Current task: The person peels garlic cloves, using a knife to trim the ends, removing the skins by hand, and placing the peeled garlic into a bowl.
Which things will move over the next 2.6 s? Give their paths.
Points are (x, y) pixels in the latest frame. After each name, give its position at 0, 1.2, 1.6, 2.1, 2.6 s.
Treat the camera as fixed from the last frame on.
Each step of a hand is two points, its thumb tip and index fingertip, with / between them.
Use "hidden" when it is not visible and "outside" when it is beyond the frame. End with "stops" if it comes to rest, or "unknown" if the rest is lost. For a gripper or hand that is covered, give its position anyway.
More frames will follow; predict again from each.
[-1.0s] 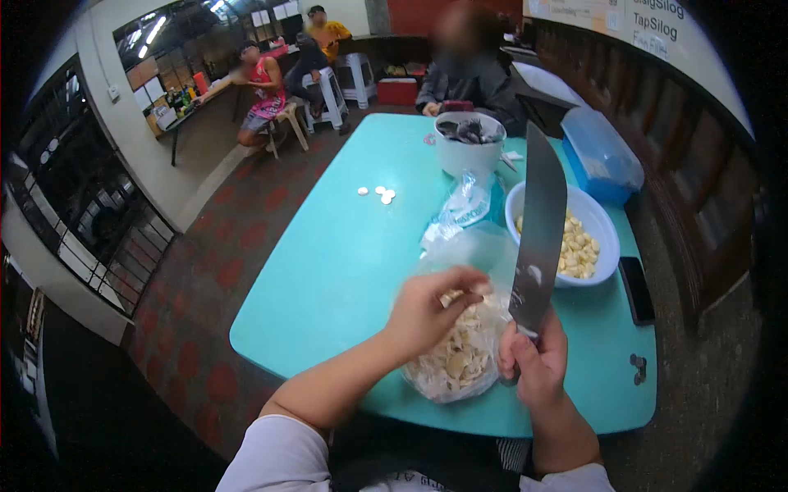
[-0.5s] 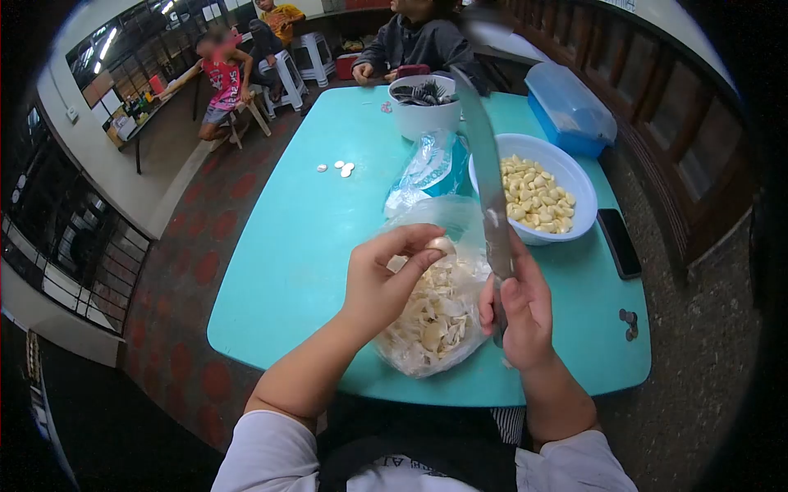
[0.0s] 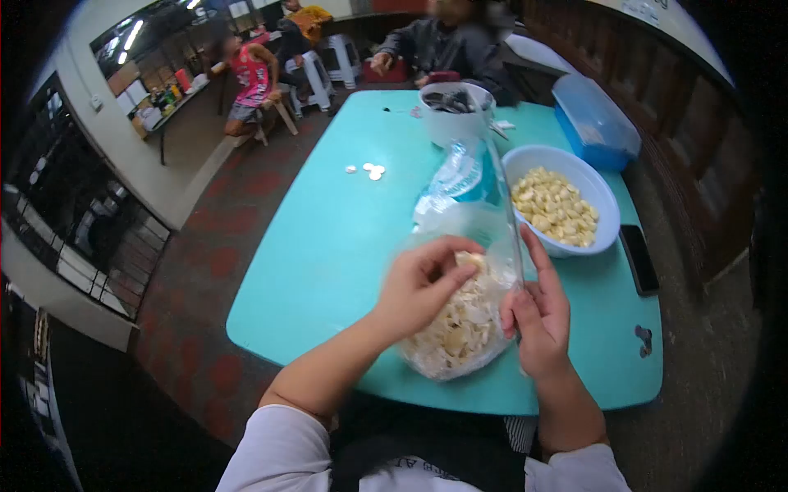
large kitchen knife: (507, 221) (557, 215) (547, 202) (437, 258) (439, 257)
garlic clove: (470, 261) (493, 282) (482, 278) (481, 263) (480, 260)
left hand: (473, 270)/(476, 255) (487, 299)/(496, 269) (483, 288)/(488, 267) (467, 264)/(470, 247) (465, 268)/(468, 251)
right hand: (519, 291)/(527, 235) (506, 286)/(550, 228) (504, 289)/(545, 228) (467, 319)/(495, 247) (466, 316)/(492, 242)

